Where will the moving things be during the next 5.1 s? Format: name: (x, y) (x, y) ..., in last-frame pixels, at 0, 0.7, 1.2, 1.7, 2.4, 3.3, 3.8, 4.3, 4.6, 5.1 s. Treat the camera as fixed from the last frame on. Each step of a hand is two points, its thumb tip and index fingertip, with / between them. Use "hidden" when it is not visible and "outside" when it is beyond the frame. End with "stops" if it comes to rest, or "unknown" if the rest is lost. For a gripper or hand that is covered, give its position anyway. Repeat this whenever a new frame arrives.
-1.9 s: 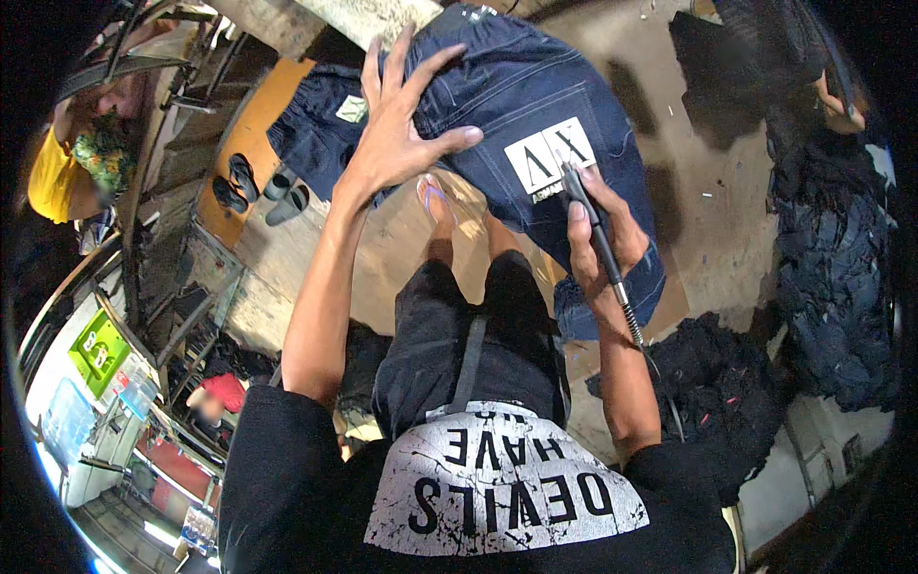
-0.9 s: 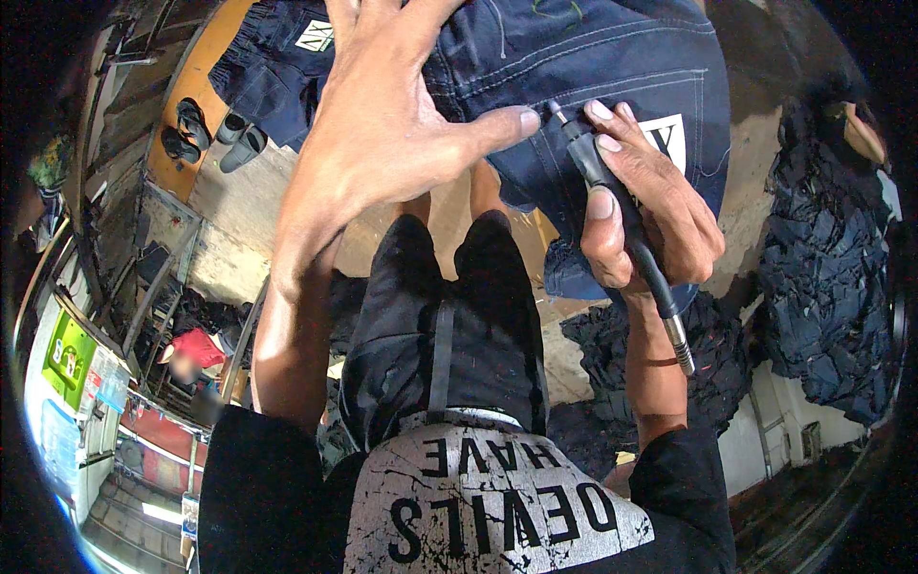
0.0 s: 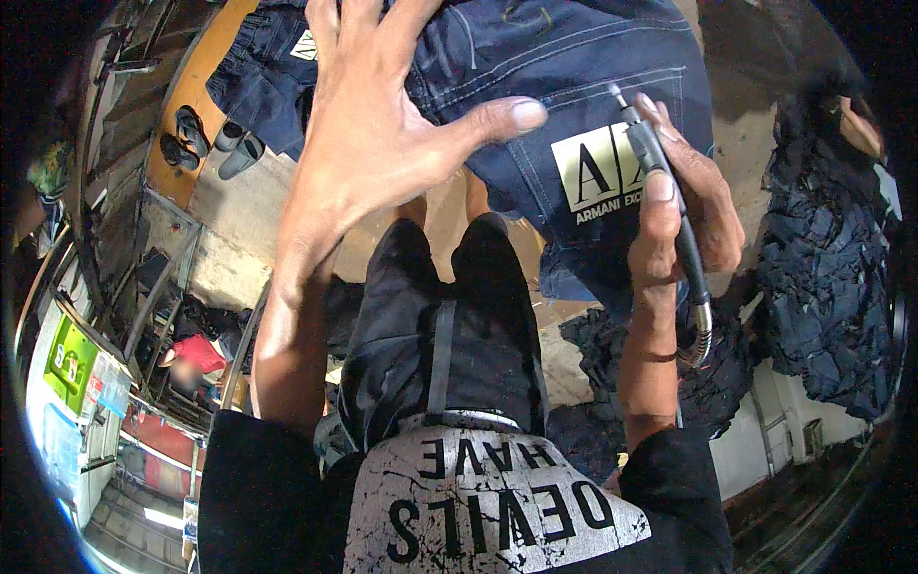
dark blue denim shorts with white pocket logo: (567, 115) (572, 110) (572, 109) (573, 102) (573, 101) (603, 121) (575, 120) (619, 116) (585, 88) (577, 104)
black rotary grinder handpiece with flexible shaft: (664, 187) (646, 190) (650, 185) (692, 182) (689, 172) (755, 268) (668, 250) (729, 195) (606, 153) (647, 288)
left hand: (510, 116)/outside (535, 121)/outside (511, 117)/outside (529, 106)/outside (513, 113)/outside (454, 70)/outside outside outside (530, 4)/outside (483, 90)/(505, 43)
right hand: (661, 168)/(666, 129) (633, 162)/(637, 130) (644, 161)/(648, 126) (684, 155)/(688, 121) (678, 151)/(684, 117) (771, 251)/(754, 207) (678, 229)/(688, 229) (726, 187)/(751, 176) (551, 142)/(611, 125) (657, 243)/(655, 222)

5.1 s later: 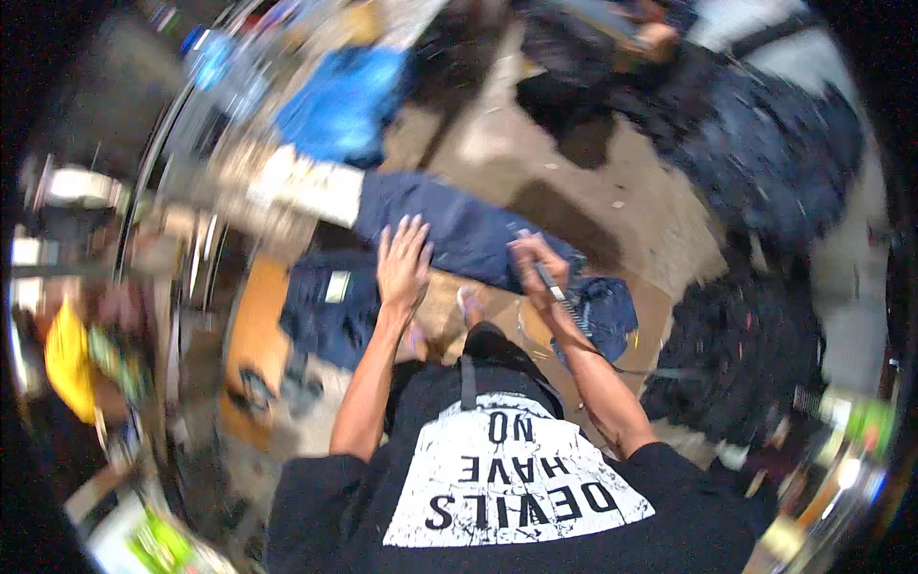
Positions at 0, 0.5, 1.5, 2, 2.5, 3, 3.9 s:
dark blue denim shorts with white pocket logo: (456, 232) (433, 232) (419, 232) stops
black rotary grinder handpiece with flexible shaft: (539, 270) (451, 229) (444, 238) (445, 234) (449, 215) (447, 221) (457, 193)
left hand: (429, 251)/(425, 230) (419, 241)/(368, 240) (419, 242)/(369, 240) (419, 244)/(369, 241) (419, 236)/(369, 240) (418, 243)/(368, 242) (421, 230)/(368, 244)
right hand: (519, 249)/(516, 245) (434, 229)/(427, 217) (435, 236)/(428, 229) (437, 232)/(429, 224) (441, 213)/(434, 205) (440, 221)/(432, 214) (446, 190)/(441, 182)

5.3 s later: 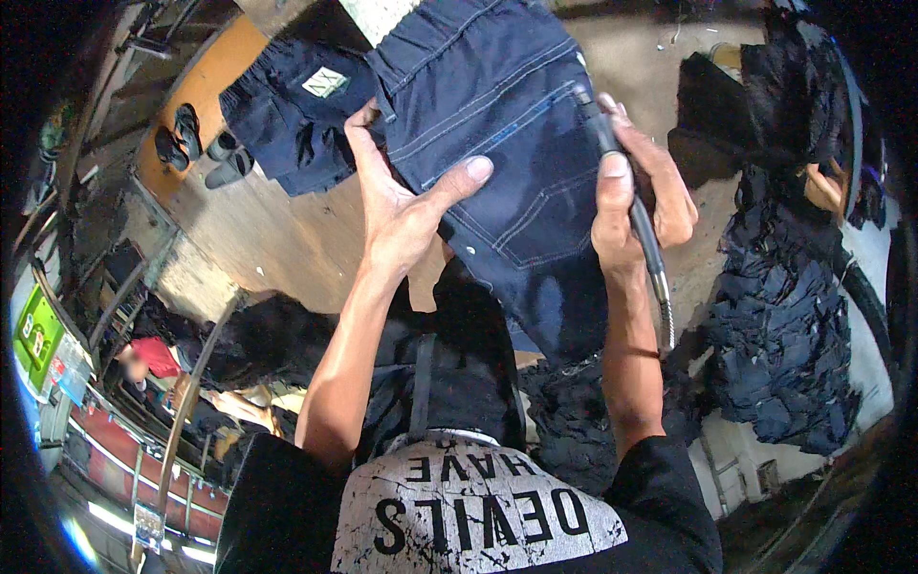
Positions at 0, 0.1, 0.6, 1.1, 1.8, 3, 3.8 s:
dark blue denim shorts with white pocket logo: (502, 165) (508, 161) (537, 184) (539, 223) (490, 381) (564, 324) (560, 349)
black rotary grinder handpiece with flexible shaft: (621, 175) (675, 192) (591, 306) (609, 324) (530, 430) (556, 419) (558, 393)
left hand: (491, 169)/(388, 100) (479, 152)/(355, 84) (457, 2)/outside (456, 31)/outside (469, 355)/(477, 334) (531, 312)/(534, 293) (516, 382)/(535, 379)
right hand: (618, 151)/(623, 123) (691, 183)/(691, 148) (615, 280)/(637, 282) (618, 314)/(647, 311) (538, 413)/(552, 407) (564, 405)/(565, 403) (551, 376)/(572, 378)

